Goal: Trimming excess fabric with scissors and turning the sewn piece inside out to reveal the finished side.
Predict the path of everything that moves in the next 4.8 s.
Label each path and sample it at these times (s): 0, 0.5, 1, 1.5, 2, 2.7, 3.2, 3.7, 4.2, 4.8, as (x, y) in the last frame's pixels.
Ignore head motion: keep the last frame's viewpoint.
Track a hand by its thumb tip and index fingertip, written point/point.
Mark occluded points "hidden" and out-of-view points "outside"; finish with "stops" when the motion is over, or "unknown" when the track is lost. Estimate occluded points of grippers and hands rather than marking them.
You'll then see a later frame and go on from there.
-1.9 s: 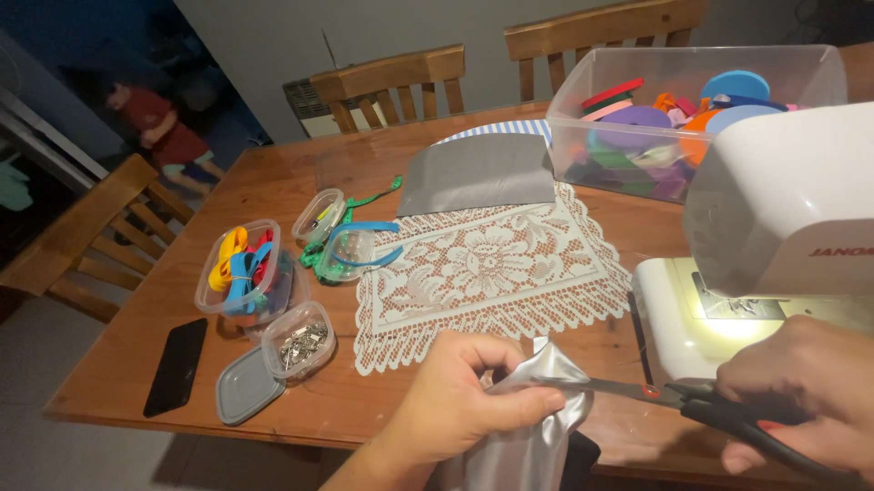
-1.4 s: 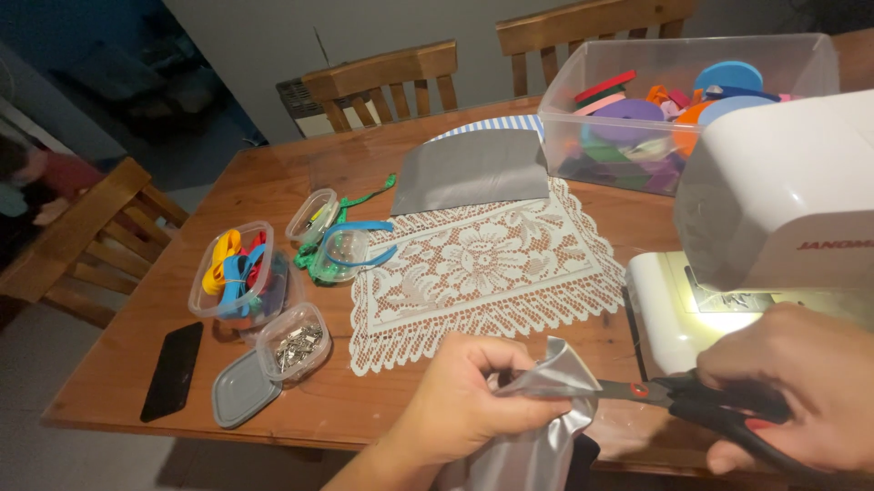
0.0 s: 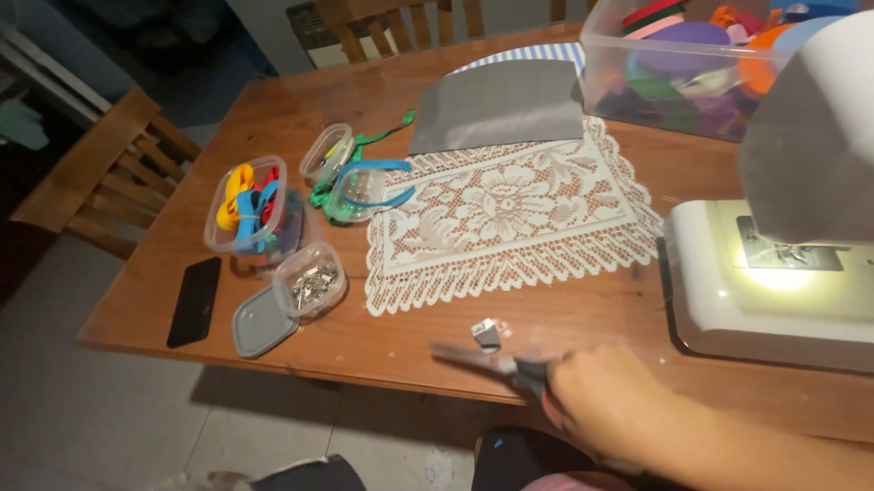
black and red scissors: (522, 371) (540, 325) (550, 427) (531, 243) (541, 228) stops
black and silver sewn fabric piece: hidden hidden hidden (325, 318) (559, 219) (603, 265) (592, 268) (588, 274) (586, 323) (623, 361)
small silver fabric scrap: (486, 333) (486, 333) (458, 411) hidden hidden hidden hidden hidden hidden hidden
right hand: (552, 391)/(577, 395) (575, 371)/(582, 376) (575, 454)/(597, 446) (564, 265)/(562, 256) (581, 375)/(587, 405) unknown

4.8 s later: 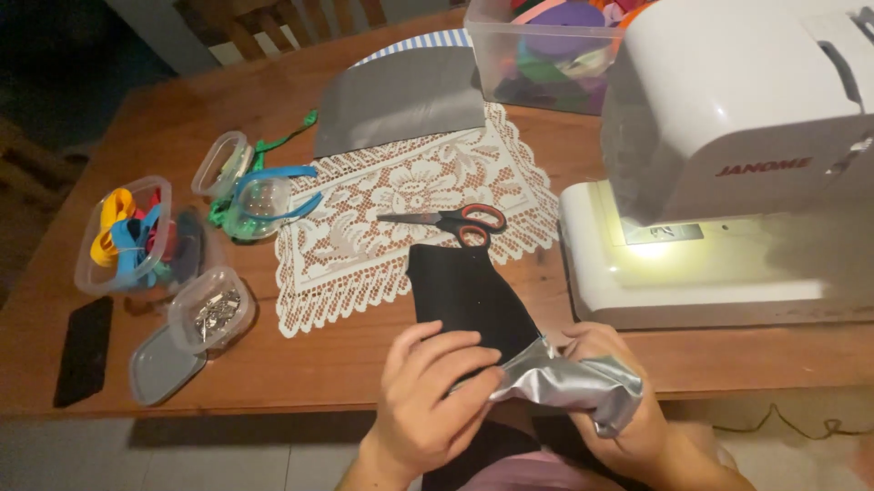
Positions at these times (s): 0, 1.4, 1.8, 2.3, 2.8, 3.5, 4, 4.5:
black and silver sewn fabric piece: (516, 348) (538, 308) (563, 344) (572, 339) (604, 362) (608, 357) (611, 353) (602, 361)
left hand: (493, 395)/(499, 373) (567, 393)/(564, 371) (545, 375)/(550, 381) (600, 322)/(610, 317) (630, 352)/(626, 330) (616, 333)/(624, 314) (613, 338)/(625, 325) (619, 343)/(598, 329)
right hand: (553, 403)/(566, 385) (588, 348)/(580, 338) (575, 390)/(577, 376) (595, 377)/(583, 338) (604, 377)/(610, 355) (609, 383)/(632, 404) (603, 388)/(641, 395) (607, 384)/(608, 390)

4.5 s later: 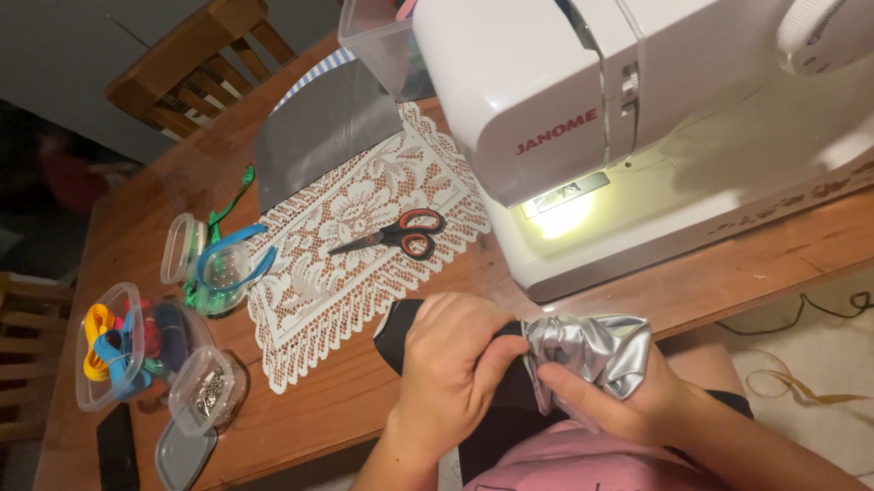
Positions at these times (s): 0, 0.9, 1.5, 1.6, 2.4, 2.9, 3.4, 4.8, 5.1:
black and silver sewn fabric piece: (529, 355) (516, 358) (512, 352) (511, 351) (523, 357) (482, 348) (505, 329) (487, 328) (446, 322)
left hand: (519, 342)/(514, 326) (490, 341)/(488, 342) (494, 334)/(484, 333) (494, 336)/(485, 333) (509, 343)/(497, 346) (436, 343)/(441, 331) (470, 291)/(465, 293) (477, 338)/(473, 350) (413, 318)/(424, 329)
right hand: (548, 371)/(553, 375) (544, 365)/(518, 344) (538, 357)/(533, 383) (539, 359)/(538, 384) (533, 355)/(536, 357) (526, 382)/(512, 358) (539, 347)/(537, 319) (523, 352)/(521, 329) (530, 402)/(523, 310)

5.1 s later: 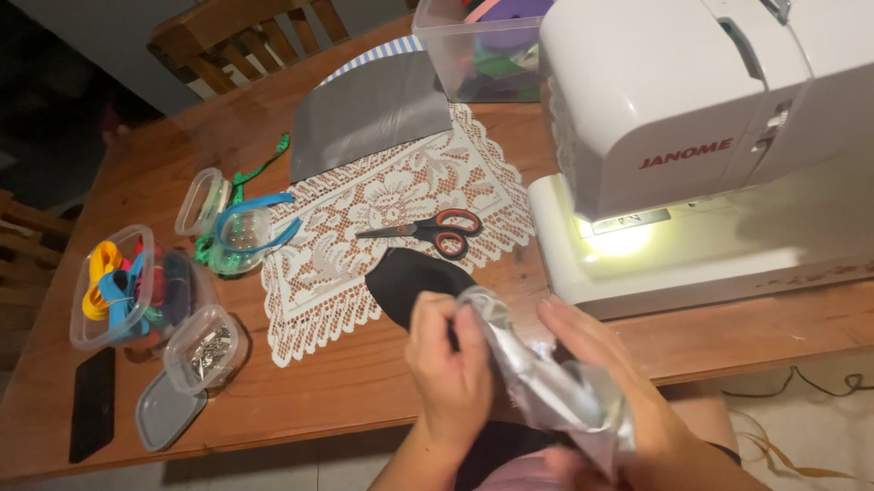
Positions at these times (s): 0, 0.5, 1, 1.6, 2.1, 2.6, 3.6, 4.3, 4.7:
black and silver sewn fabric piece: (485, 323) (489, 337) (498, 353) (489, 297) (528, 270) (544, 290) (544, 336) (540, 365) (550, 355)
left hand: (461, 313)/(465, 326) (486, 344)/(482, 353) (485, 368)/(483, 368) (470, 248)/(463, 273) (570, 351)/(572, 351) (644, 401)/(612, 363) (539, 350)/(538, 343) (544, 377)/(531, 377) (548, 371)/(536, 366)
right hand: (552, 418)/(559, 325) (516, 343)/(503, 326) (523, 353)/(520, 353) (524, 389)/(529, 377) (581, 378)/(611, 329) (603, 354)/(617, 337) (564, 351)/(563, 327) (569, 376)/(565, 360) (563, 369)/(556, 344)

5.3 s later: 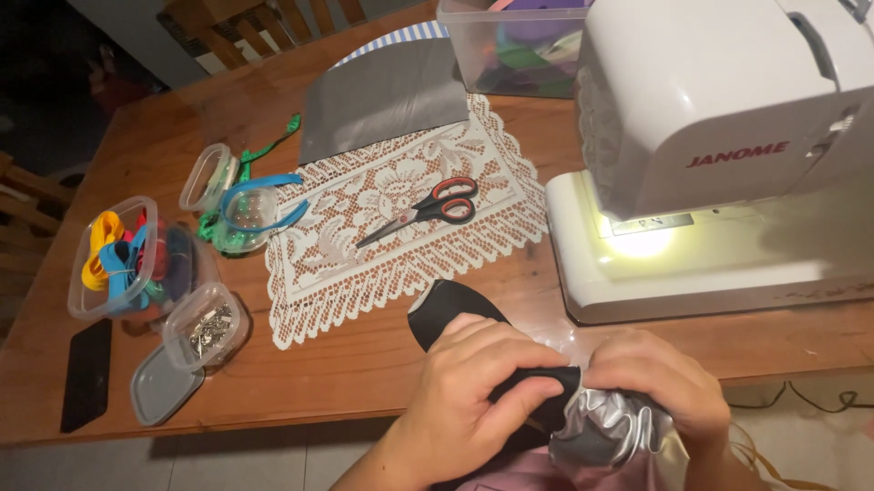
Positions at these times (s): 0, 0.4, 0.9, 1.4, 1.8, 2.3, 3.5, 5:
black and silver sewn fabric piece: (560, 396) (557, 400) (554, 392) (562, 373) (557, 344) (553, 345) (520, 323) (502, 343)
left hand: (559, 382)/(556, 365) (547, 371)/(546, 373) (539, 358)/(537, 366) (546, 354)/(546, 337) (548, 355)/(545, 353) (556, 370)/(557, 360) (548, 357)/(517, 350) (500, 361)/(501, 339)
right hand: (574, 442)/(583, 388) (583, 415)/(569, 389) (595, 390)/(571, 387) (605, 367)/(588, 344) (588, 366)/(592, 320) (564, 372)/(569, 341) (567, 362)/(547, 308) (518, 373)/(508, 343)

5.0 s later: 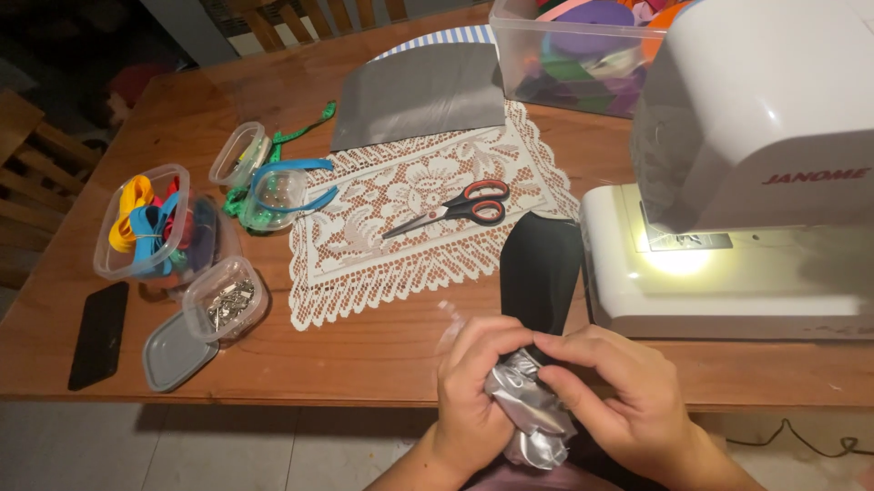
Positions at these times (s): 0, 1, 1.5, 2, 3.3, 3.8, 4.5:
black and silver sewn fabric piece: (535, 344) (527, 338) (497, 319) (517, 310) (502, 305) (530, 326) (544, 411)
left hand: (536, 361)/(536, 339) (518, 392)/(537, 341) (477, 367)/(501, 317) (512, 355)/(522, 313) (522, 353)/(516, 333) (530, 355)/(540, 323) (529, 382)/(525, 384)
right hand: (547, 375)/(540, 344) (568, 361)/(565, 337) (522, 372)/(526, 330) (559, 339)/(563, 304) (551, 363)/(546, 357) (548, 391)/(563, 317) (581, 459)/(553, 400)

